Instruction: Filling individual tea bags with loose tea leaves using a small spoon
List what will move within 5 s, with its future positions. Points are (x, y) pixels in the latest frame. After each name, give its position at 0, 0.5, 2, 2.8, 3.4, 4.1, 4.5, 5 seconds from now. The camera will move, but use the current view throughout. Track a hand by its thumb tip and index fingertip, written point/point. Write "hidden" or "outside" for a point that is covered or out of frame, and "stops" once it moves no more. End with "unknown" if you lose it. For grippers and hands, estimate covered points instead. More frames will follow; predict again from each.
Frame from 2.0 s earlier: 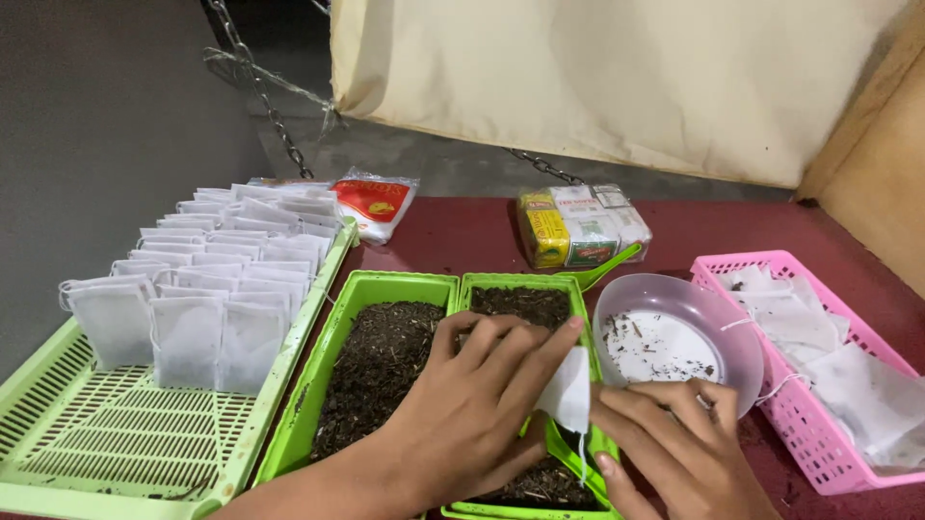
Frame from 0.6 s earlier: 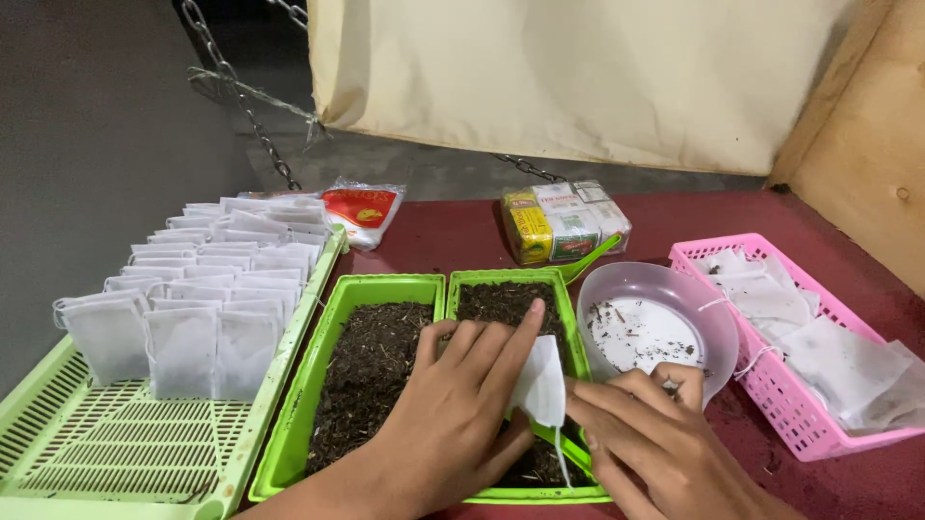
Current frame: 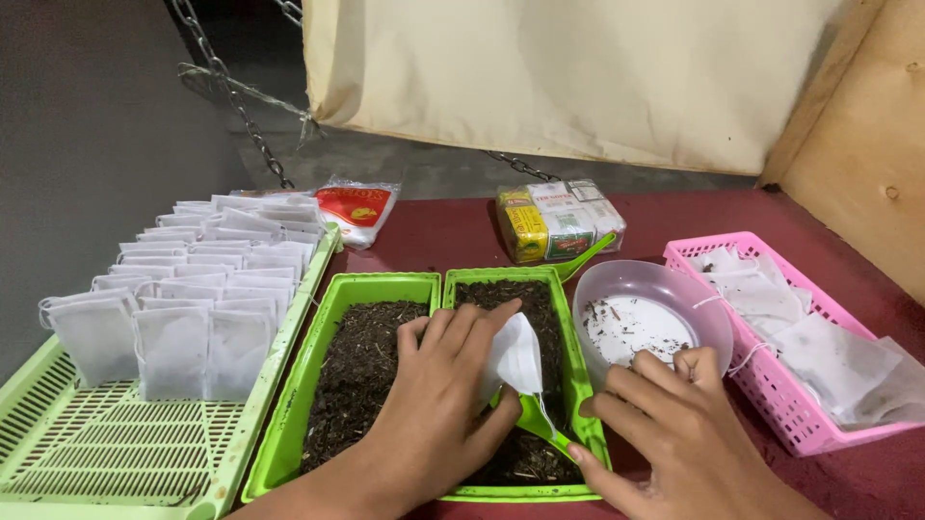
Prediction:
white drawstring tea bag: (513, 357) (511, 353) (506, 348) (503, 342) (495, 336) (482, 328) (462, 317) (439, 293)
small green plastic spoon: (546, 428) (554, 403) (556, 357) (553, 322) (559, 321) (537, 339) (559, 308) (506, 294)
left hand: (516, 392)/(521, 307) (518, 392)/(509, 293) (491, 379)/(503, 295) (486, 369)/(502, 288) (484, 369)/(492, 275) (481, 368)/(470, 262) (453, 345)/(452, 262) (447, 338)/(419, 238)
right hand: (569, 444)/(592, 420) (583, 419)/(581, 414) (595, 388)/(589, 379) (586, 375)/(570, 357) (597, 369)/(587, 353) (587, 390)/(573, 366) (593, 366)/(586, 341) (565, 327)/(538, 315)

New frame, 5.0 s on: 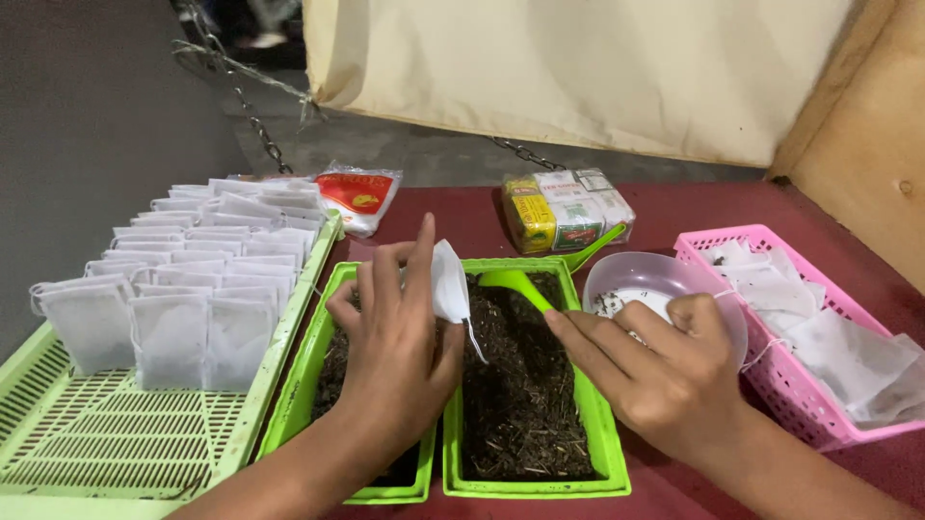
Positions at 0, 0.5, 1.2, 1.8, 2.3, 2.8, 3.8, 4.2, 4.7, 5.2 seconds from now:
white drawstring tea bag: (448, 283) (436, 275) (440, 275) (445, 281) hidden hidden (515, 363) (526, 384) (528, 379) (492, 333)
small green plastic spoon: (523, 286) (490, 354) (490, 346) (496, 333) (487, 331) (495, 341) (553, 338) (549, 336) (549, 336) (556, 332)
left hand: (456, 329)/(428, 225) (437, 323)/(422, 219) (443, 324)/(425, 222) (453, 321)/(433, 223) unknown
right hand: (583, 320)/(554, 308) (596, 385)/(538, 361) (576, 384)/(535, 361) (577, 373)/(538, 355) (595, 362)/(552, 348) (585, 378)/(550, 367) (580, 375)/(593, 358) (564, 407)/(546, 389) (564, 397)/(546, 385) (587, 357)/(591, 343)

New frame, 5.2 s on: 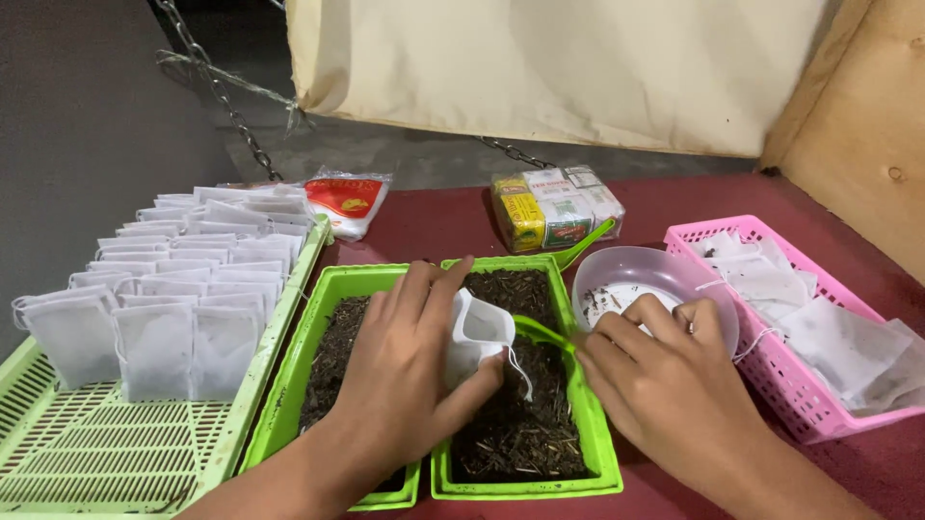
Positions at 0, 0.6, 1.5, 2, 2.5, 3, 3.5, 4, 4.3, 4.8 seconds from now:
white drawstring tea bag: (477, 335) (478, 331) (480, 339) (484, 354) (506, 383) (491, 347) (460, 331) (478, 352) (501, 382) (506, 343)
small green plastic spoon: (543, 332) (547, 366) (577, 337) (580, 338) (560, 361) (548, 324) (552, 306) (559, 314) stops
left hand: (500, 360)/(472, 268) (493, 356)/(473, 252) (490, 374)/(477, 262) (489, 385)/(491, 290) (513, 421)/(528, 325) (507, 362)/(527, 338) (505, 367)/(498, 325) (471, 332)/(531, 316) (503, 362)/(537, 345) (525, 407)/(491, 409)
right hand: (576, 357)/(579, 343) (589, 348)/(604, 363) (636, 318)/(642, 329) (648, 319)/(653, 327) (600, 352)/(600, 362) (649, 370)/(637, 355) (579, 330)/(601, 366) (570, 346)/(583, 336) (533, 419)/(532, 375) (555, 379)/(553, 365)

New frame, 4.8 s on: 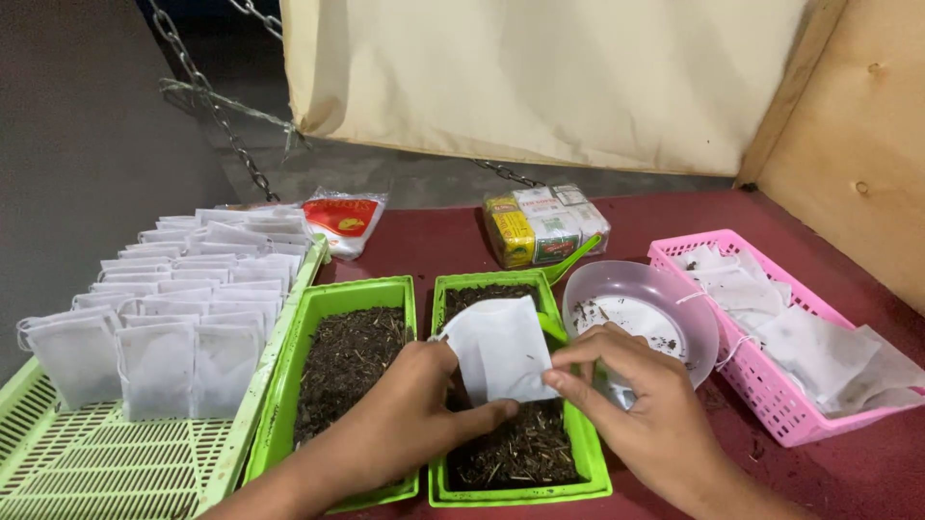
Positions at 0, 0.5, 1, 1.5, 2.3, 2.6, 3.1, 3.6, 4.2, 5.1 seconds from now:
white drawstring tea bag: (500, 351) (498, 367) (516, 358) (501, 341) (514, 357) (529, 354) (534, 364) (536, 366) (544, 354) (634, 316)
left hand: (519, 412)/(488, 414) (532, 409)/(535, 398) (534, 417)/(549, 373) (515, 390)/(527, 365) (523, 395)/(527, 390) (521, 391)/(533, 339) (528, 400)/(539, 359) (526, 400)/(534, 369) (521, 386)/(533, 373) (627, 314)/(591, 301)
right hand: (546, 384)/(544, 371) (559, 371)/(564, 376) (540, 386)/(576, 390) (544, 380)/(566, 381) (544, 401)/(560, 365) (547, 398)/(542, 344) (550, 396)/(556, 365) (547, 397)/(549, 367) (551, 394)/(542, 351) (661, 326)/(656, 296)

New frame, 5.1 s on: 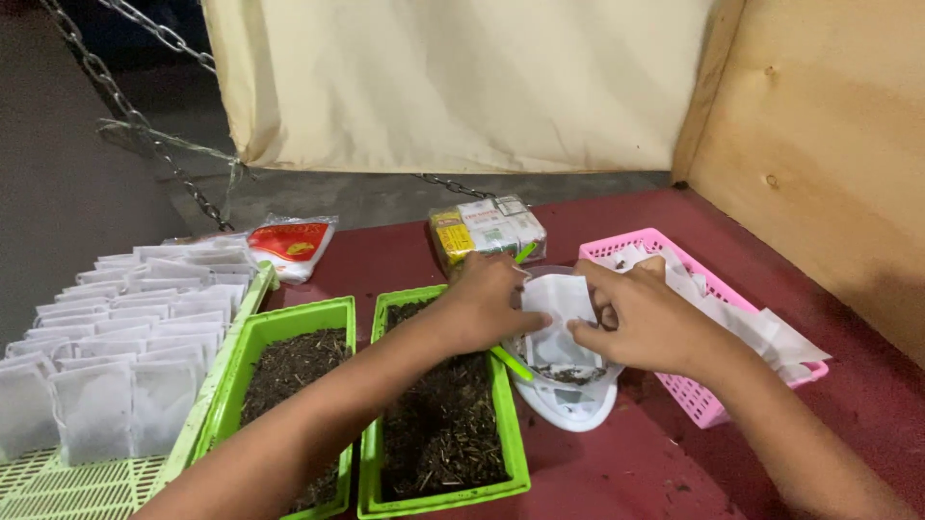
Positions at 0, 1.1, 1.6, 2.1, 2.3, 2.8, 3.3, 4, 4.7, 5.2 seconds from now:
small green plastic spoon: (507, 360) (507, 360) (507, 360) (487, 338) (491, 337) (493, 342) (463, 363) (468, 360) (480, 366) (470, 362)
left hand: (547, 321)/(517, 310) (457, 406)/(475, 350) (451, 410)/(472, 355) (452, 408)/(464, 352) (458, 409)/(491, 362) (430, 417)/(499, 369) (447, 418)/(499, 368) (446, 417)/(507, 384) (459, 417)/(494, 360) (458, 420)/(510, 391)
right hand: (575, 330)/(571, 302) (616, 257)/(622, 269) (601, 278)/(595, 282) stops

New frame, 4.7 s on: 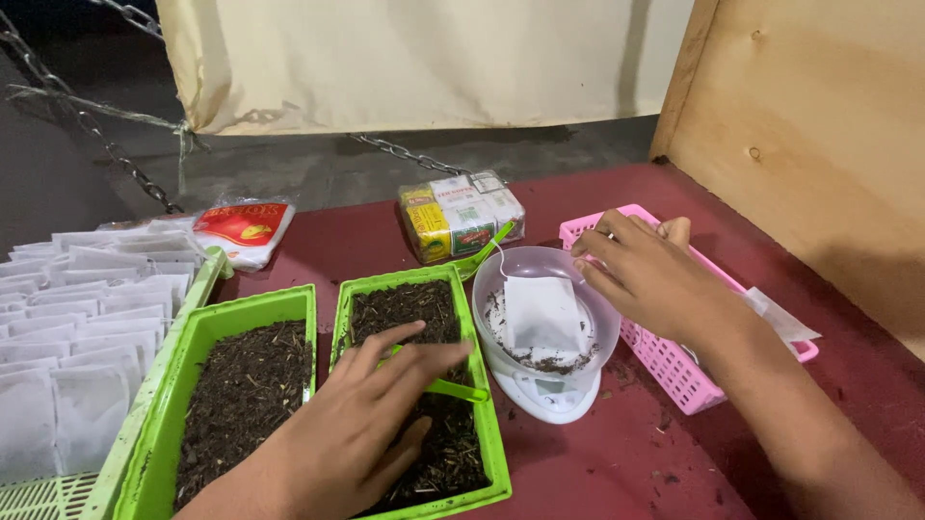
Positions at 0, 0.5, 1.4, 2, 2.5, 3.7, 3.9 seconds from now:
small green plastic spoon: (437, 386) (425, 380) (407, 373) (410, 389) (414, 408) (402, 381) (405, 422)
left hand: (425, 423)/(465, 357) (424, 426)/(482, 391) (430, 433)/(465, 400) (422, 417)/(442, 395) (406, 431)/(424, 394) (381, 395)/(409, 373) (389, 427)/(418, 401)

